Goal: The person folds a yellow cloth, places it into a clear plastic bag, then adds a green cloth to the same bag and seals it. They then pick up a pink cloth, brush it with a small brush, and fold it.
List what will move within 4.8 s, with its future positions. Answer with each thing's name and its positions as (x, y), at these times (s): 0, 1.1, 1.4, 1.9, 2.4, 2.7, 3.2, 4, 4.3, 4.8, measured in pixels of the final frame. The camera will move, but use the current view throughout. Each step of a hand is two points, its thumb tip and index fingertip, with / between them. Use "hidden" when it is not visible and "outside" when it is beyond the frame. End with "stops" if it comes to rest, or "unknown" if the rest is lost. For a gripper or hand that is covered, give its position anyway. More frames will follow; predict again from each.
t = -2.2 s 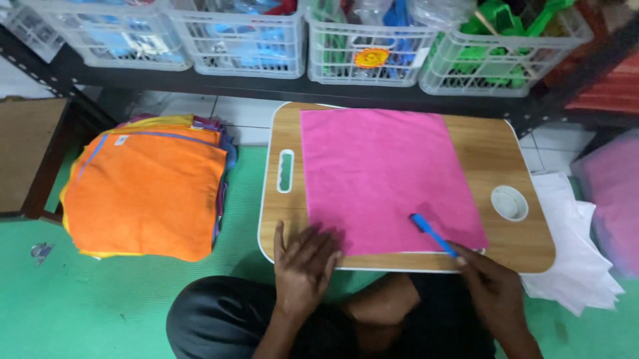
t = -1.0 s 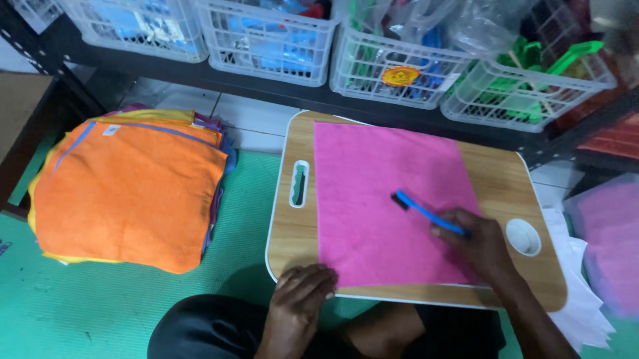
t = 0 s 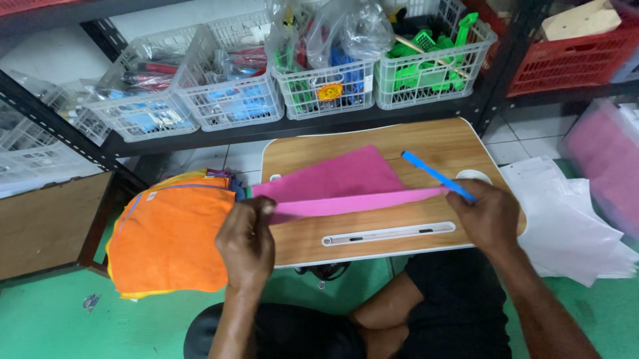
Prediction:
pink cloth: (344, 187) (371, 202) (377, 210) (368, 198) stops
small blue brush: (439, 177) (424, 119) (422, 120) (320, 171) (333, 165) (400, 153) (312, 168) (424, 148) (324, 178) (374, 169)
left hand: (261, 204)/(270, 209) (289, 148)/(292, 148) (294, 163)/(297, 155) (311, 179)/(303, 162) (311, 176)/(305, 161) (308, 176)/(303, 160) (302, 181)/(288, 157) (304, 177)/(301, 159) (309, 174)/(301, 160) (309, 174)/(299, 160)
right hand: (450, 192)/(449, 187) (429, 129)/(433, 129) (424, 132)/(426, 125) (339, 188)/(330, 174) (352, 183)/(343, 169) (410, 168)/(406, 160) (323, 185)/(317, 173) (426, 164)/(426, 162) (346, 193)/(337, 188) (389, 192)/(384, 174)

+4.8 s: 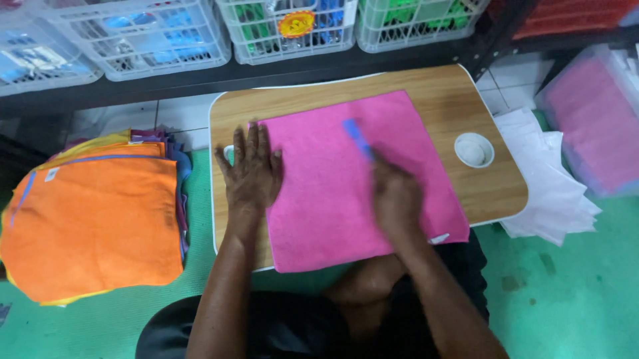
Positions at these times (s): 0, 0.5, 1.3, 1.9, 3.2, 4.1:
pink cloth: (351, 179) (351, 179) (364, 188) (350, 169) stops
small blue brush: (362, 145) (440, 148) (477, 179) (363, 161) (348, 163) (471, 163)
left hand: (279, 151)/(264, 129) (274, 158)/(259, 130) (362, 155)/(357, 124) (301, 156)/(293, 128) (288, 164)/(274, 140) (287, 165)/(273, 141)
right hand: (382, 176)/(375, 152) (444, 177)/(439, 161) (492, 209)/(491, 190) (385, 192)/(371, 167) (374, 192)/(362, 171) (469, 192)/(466, 177)

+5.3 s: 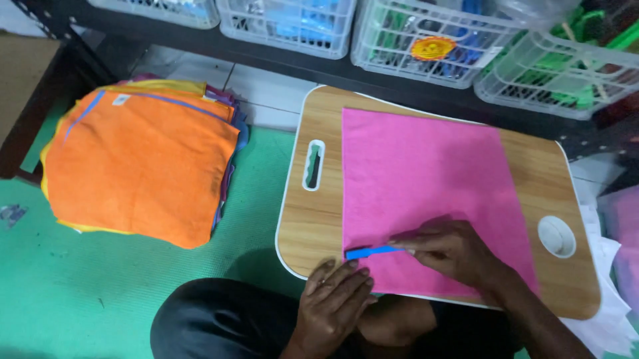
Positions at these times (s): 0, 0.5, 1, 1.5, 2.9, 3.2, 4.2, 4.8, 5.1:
pink cloth: (429, 199) (429, 199) (429, 199) (435, 213) (457, 224) (457, 226) (425, 202) (423, 198) (425, 195)
small blue brush: (379, 250) (385, 113) (551, 231) (555, 240) (569, 246) (572, 257) stops
left hand: (379, 298)/(375, 285) (366, 296)/(373, 286) (378, 299)/(383, 292) (370, 166)/(373, 158) (361, 300)/(369, 286) (355, 303)/(364, 291) (340, 153)/(344, 150) (337, 145)/(346, 141) (347, 138)/(350, 137)
right hand: (410, 252)/(391, 242) (411, 125)/(399, 110) (567, 261)/(564, 241) (560, 267)/(565, 249) (572, 267)/(586, 250) (523, 310)/(539, 290) (505, 178)/(502, 174) (493, 171)/(487, 161) (496, 172)/(491, 164)

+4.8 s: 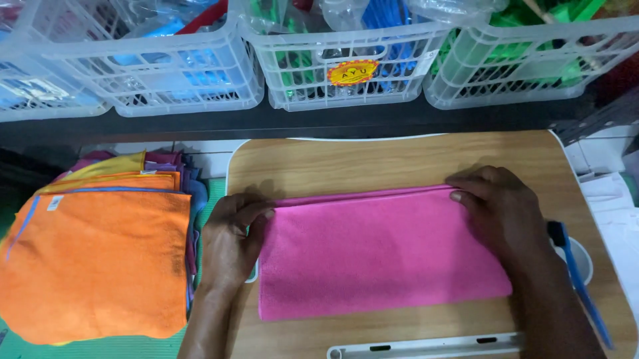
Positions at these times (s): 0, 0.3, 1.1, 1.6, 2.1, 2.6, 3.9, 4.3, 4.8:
pink cloth: (377, 251) (377, 249) (371, 246) (370, 241) (361, 244) (376, 228) stops
small blue brush: (582, 284) (582, 284) (582, 284) (582, 284) (582, 284) (582, 284) (351, 280) (519, 248) (539, 196)
left hand: (264, 215)/(273, 207) (270, 208)/(274, 203) (261, 208)/(268, 203) (265, 211)/(266, 198) (271, 206)/(268, 197) (311, 267)/(323, 221) (314, 264)/(312, 222) stops
right hand: (456, 194)/(448, 180) (460, 194)/(453, 183) (462, 181)/(454, 175) (473, 170)/(467, 157) (422, 194)/(424, 161) (392, 234)/(397, 181) (385, 318)/(374, 290) (524, 290)/(528, 260) (533, 235)/(536, 207)

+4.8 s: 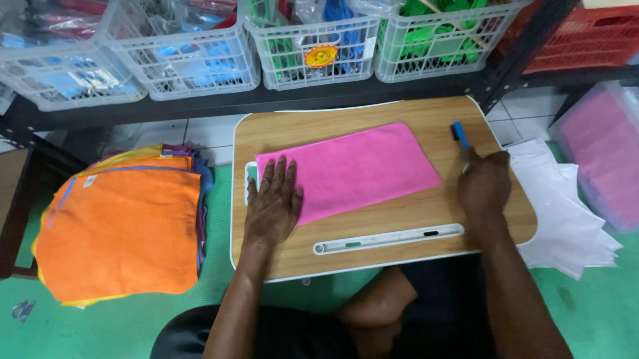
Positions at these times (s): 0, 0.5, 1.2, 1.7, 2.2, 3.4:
pink cloth: (347, 173) (347, 173) (335, 171) (315, 180) (315, 183) (312, 184)
small blue brush: (463, 141) (460, 164) (463, 174) stops
left hand: (302, 189)/(296, 162) (303, 192)/(298, 164) (362, 177)/(374, 169) (376, 139)/(362, 145) (381, 142)/(367, 142) (377, 135)/(368, 122)
right hand: (465, 172)/(464, 151) (471, 184)/(467, 164) (412, 176)/(424, 172) (391, 183)/(384, 171) (397, 190)/(382, 157) (355, 190)/(370, 159)

